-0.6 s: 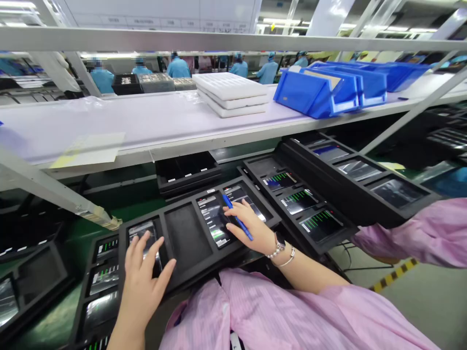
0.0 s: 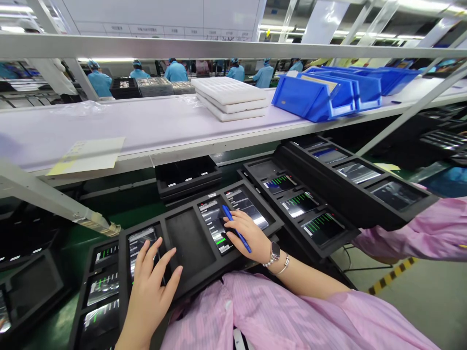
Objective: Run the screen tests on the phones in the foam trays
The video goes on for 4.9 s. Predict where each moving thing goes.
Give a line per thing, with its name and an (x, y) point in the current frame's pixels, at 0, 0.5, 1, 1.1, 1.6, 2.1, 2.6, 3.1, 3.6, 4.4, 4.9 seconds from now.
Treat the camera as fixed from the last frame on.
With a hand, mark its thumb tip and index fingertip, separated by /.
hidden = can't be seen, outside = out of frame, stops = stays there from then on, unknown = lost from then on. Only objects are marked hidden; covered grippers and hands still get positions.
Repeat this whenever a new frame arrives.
blue marker pen: (236, 228) (239, 231) (246, 237) (247, 249) (241, 269) (241, 267) (243, 268) (297, 222) (288, 218) (294, 218) (266, 236)
blue pen cap: (227, 212) (227, 214) (231, 223) (226, 244) (220, 277) (219, 276) (221, 276) (222, 279) (222, 278) (220, 275) (217, 276)
left hand: (175, 267)/(175, 251) (175, 267)/(175, 252) (177, 270)/(177, 253) (187, 273)/(187, 253) (221, 282)/(221, 275) (220, 281)/(220, 273) (218, 279)/(221, 278) (218, 284)/(221, 287) stops
right hand: (229, 233)/(225, 228) (232, 235)/(227, 227) (235, 238)/(235, 238) (233, 246)/(235, 251) (232, 280)/(233, 270) (230, 274)/(231, 268) (232, 279)/(234, 271) (276, 224)/(286, 224) (271, 218)/(285, 222) (280, 218)/(292, 221) (248, 235)/(262, 240)

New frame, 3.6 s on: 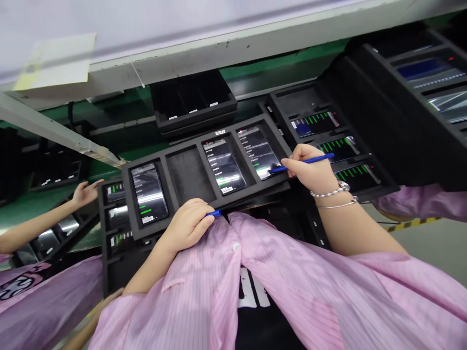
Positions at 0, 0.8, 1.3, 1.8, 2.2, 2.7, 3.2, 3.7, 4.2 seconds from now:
blue marker pen: (302, 162) (310, 163) (270, 180) (218, 198) (176, 213) (188, 200) (206, 203) (196, 67) (127, 60)
blue pen cap: (215, 213) (213, 210) (209, 212) (136, 222) (125, 226) (138, 222) (169, 216) (168, 78) (117, 70)
left hand: (212, 216)/(215, 219) (212, 214)/(215, 216) (208, 216)/(212, 219) (133, 229)/(152, 223) (120, 235)/(139, 224) (139, 228)/(143, 217) (172, 218)/(179, 209) (162, 95)/(172, 71) (127, 85)/(100, 60)
right hand: (281, 161)/(297, 166) (291, 162)/(307, 165) (249, 178)/(263, 183) unknown

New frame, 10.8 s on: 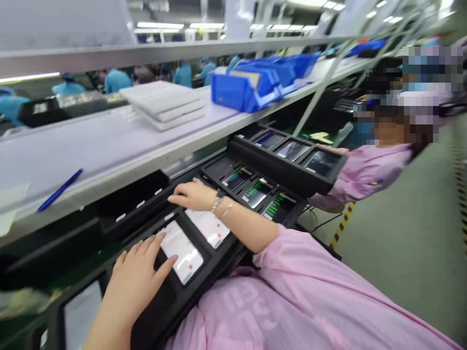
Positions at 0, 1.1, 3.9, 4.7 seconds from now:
left hand: (170, 255)/(163, 236) (165, 239)/(158, 227) (158, 248)/(158, 239) (177, 253)/(164, 239)
right hand: (171, 199)/(179, 200) (168, 220)/(183, 215) (170, 229)/(174, 217) (183, 241)/(176, 225)

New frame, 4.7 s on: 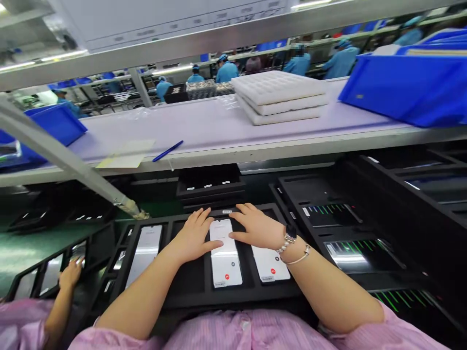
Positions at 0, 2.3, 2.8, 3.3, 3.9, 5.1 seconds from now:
left hand: (221, 242)/(215, 220) (226, 243)/(225, 233) (221, 245)/(220, 236) (222, 260)/(216, 239) (220, 257)/(214, 241) (225, 240)/(218, 223)

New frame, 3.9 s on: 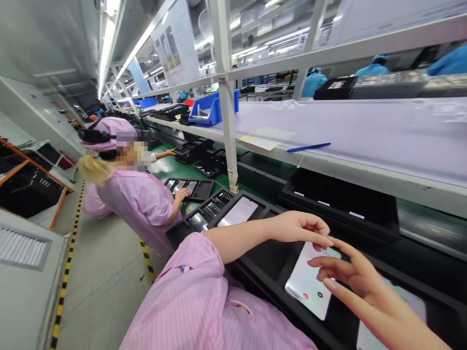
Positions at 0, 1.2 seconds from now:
left hand: (338, 254)/(324, 239) (325, 250)/(322, 231)
right hand: (325, 277)/(324, 243) (406, 272)/(408, 271)

